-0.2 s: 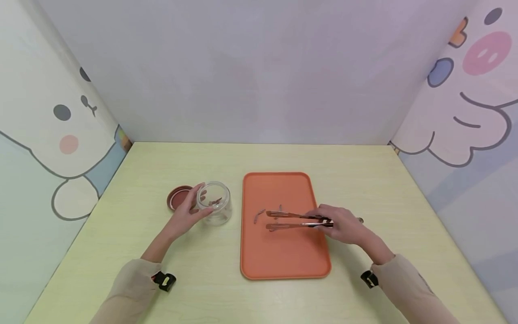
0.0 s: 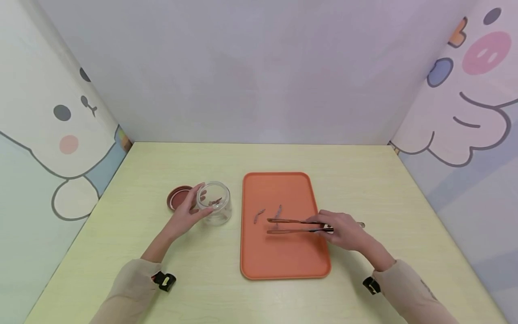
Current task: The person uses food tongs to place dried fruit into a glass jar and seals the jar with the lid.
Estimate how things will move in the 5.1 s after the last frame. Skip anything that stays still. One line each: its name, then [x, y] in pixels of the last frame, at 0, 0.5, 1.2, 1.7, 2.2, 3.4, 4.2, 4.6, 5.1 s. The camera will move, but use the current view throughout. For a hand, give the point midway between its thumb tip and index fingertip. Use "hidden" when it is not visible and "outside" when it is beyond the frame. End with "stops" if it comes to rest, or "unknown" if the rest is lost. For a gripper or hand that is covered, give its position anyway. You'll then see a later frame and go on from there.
metal food tongs: [314, 227] [315, 229] [316, 229] [317, 226] [316, 214] [268, 192] [255, 191] [287, 189] [317, 199]
dried fruit strip: [274, 228] [274, 228] [274, 228] [275, 223] [273, 209] [224, 187] hidden hidden hidden
right hand: [314, 232] [314, 234] [315, 235] [316, 232] [315, 220] [265, 197] [254, 196] [284, 192] [315, 204]

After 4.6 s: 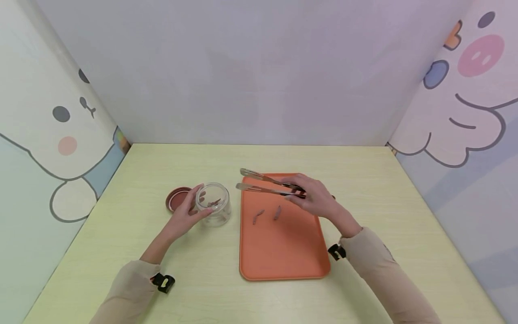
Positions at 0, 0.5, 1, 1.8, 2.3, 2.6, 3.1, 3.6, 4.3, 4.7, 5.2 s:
metal food tongs: [287, 190] [315, 200] [325, 212] [315, 216] [314, 219] [315, 220] [317, 211] [303, 194] [270, 187] [257, 190] [255, 193]
dried fruit strip: [278, 213] [278, 213] [278, 213] [277, 213] [275, 217] [274, 218] [275, 207] [260, 190] [227, 187] [215, 190] [212, 192]
right hand: [283, 192] [313, 205] [322, 217] [313, 221] [312, 224] [313, 225] [314, 216] [300, 198] [268, 191] [254, 194] [252, 197]

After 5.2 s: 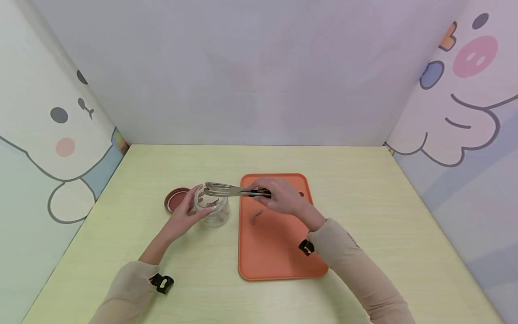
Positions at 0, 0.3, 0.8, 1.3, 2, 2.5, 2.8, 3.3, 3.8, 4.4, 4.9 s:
metal food tongs: [253, 193] [268, 187] [293, 193] [298, 205] [298, 211] [300, 215] [302, 214] [309, 205] [312, 188] [290, 185] [271, 190]
dried fruit strip: [256, 217] [256, 217] [256, 217] [256, 217] [255, 217] [255, 218] [256, 218] [262, 205] [262, 185] [236, 182] [218, 189]
right hand: [251, 196] [266, 191] [292, 196] [297, 208] [297, 214] [300, 220] [301, 219] [309, 210] [311, 193] [290, 189] [269, 194]

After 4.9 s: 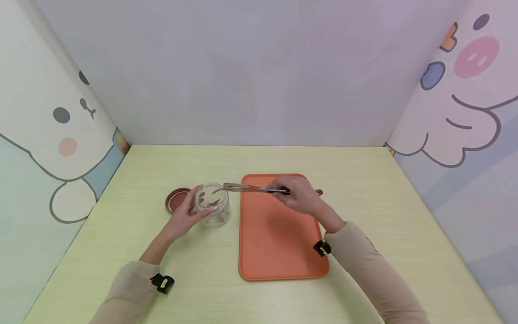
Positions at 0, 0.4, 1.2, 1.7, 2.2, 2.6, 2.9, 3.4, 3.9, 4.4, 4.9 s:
metal food tongs: [272, 190] [262, 194] [288, 190] [315, 191] [335, 198] [345, 203] [352, 209] [354, 217] [353, 220] stops
dried fruit strip: [219, 189] [213, 200] hidden hidden hidden hidden hidden hidden hidden hidden hidden
right hand: [270, 194] [260, 198] [286, 192] [313, 194] [334, 197] [345, 201] [353, 206] [355, 212] [355, 213] stops

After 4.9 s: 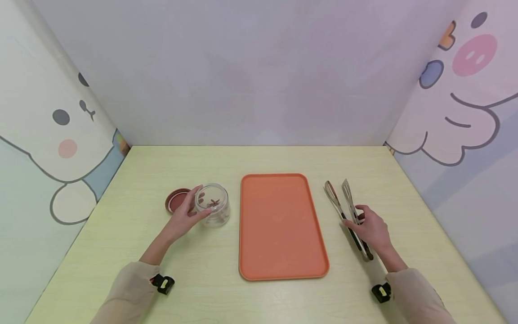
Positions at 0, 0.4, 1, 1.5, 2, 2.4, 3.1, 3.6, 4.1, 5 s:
left hand: [203, 199] [203, 199] [202, 200] [201, 200] [199, 201] [198, 201] [197, 202] [196, 202] [186, 194] [163, 201]
right hand: [354, 215] [354, 207] [327, 199] [292, 199] [262, 201] [248, 201] [227, 201] [223, 202] [223, 201] [216, 204]

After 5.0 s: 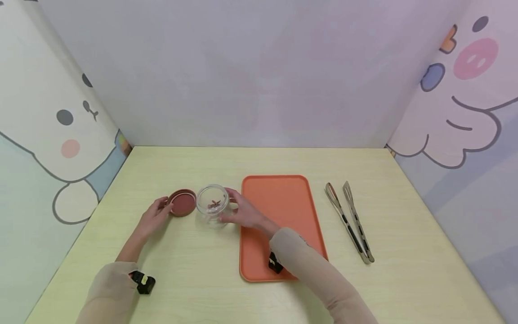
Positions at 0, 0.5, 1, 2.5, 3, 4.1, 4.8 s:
clear glass jar: [214, 206] [214, 206] [214, 206] [230, 193] [236, 198] [250, 201] [259, 205]
red-brown jar lid: [182, 202] [183, 202] [183, 201] [177, 189] [157, 181] [195, 194] [231, 204]
left hand: [164, 201] [171, 207] [173, 207] [167, 190] [146, 181] [192, 190] [229, 202]
right hand: [218, 205] [213, 206] [213, 207] [230, 195] [237, 197] [251, 205] [260, 209]

